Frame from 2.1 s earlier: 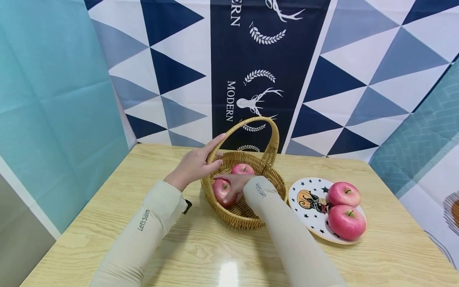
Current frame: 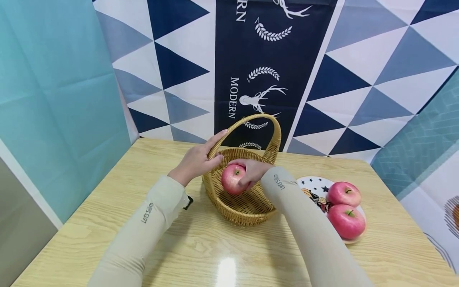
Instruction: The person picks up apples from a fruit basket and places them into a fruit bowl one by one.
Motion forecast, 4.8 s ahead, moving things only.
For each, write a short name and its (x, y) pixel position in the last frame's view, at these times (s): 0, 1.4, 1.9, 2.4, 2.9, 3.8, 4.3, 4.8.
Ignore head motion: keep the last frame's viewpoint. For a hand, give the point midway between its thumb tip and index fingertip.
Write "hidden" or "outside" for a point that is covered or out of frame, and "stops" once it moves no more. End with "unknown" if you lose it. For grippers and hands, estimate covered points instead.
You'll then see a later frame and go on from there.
pink-red apple: (235, 179) (250, 183) (256, 186) (267, 179) (285, 178) (306, 171) (316, 172) (317, 171)
right hand: (241, 177) (256, 180) (262, 182) (273, 176) (292, 174) (312, 167) (321, 167) (323, 166)

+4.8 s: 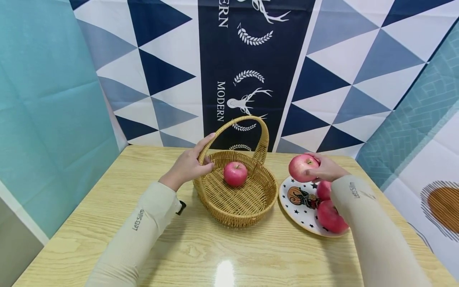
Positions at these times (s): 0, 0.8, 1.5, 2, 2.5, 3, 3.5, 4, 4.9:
pink-red apple: (303, 168) (307, 166) (300, 175) (299, 183) (297, 184) stops
right hand: (310, 163) (314, 159) (312, 168) (311, 174) (310, 177) (311, 165) (304, 135) (276, 137) (244, 160)

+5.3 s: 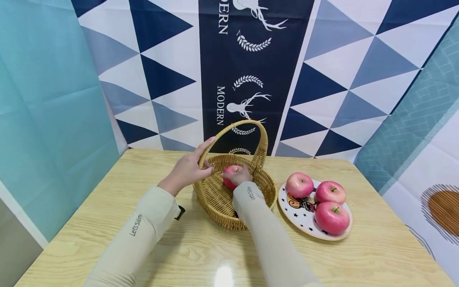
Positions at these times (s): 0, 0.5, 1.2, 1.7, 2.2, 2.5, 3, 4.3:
pink-red apple: (233, 177) (233, 177) (235, 170) (239, 161) (250, 165) (269, 167) (296, 177) hidden
right hand: (242, 169) (240, 172) (242, 165) (244, 157) (256, 160) (276, 162) (302, 173) unknown

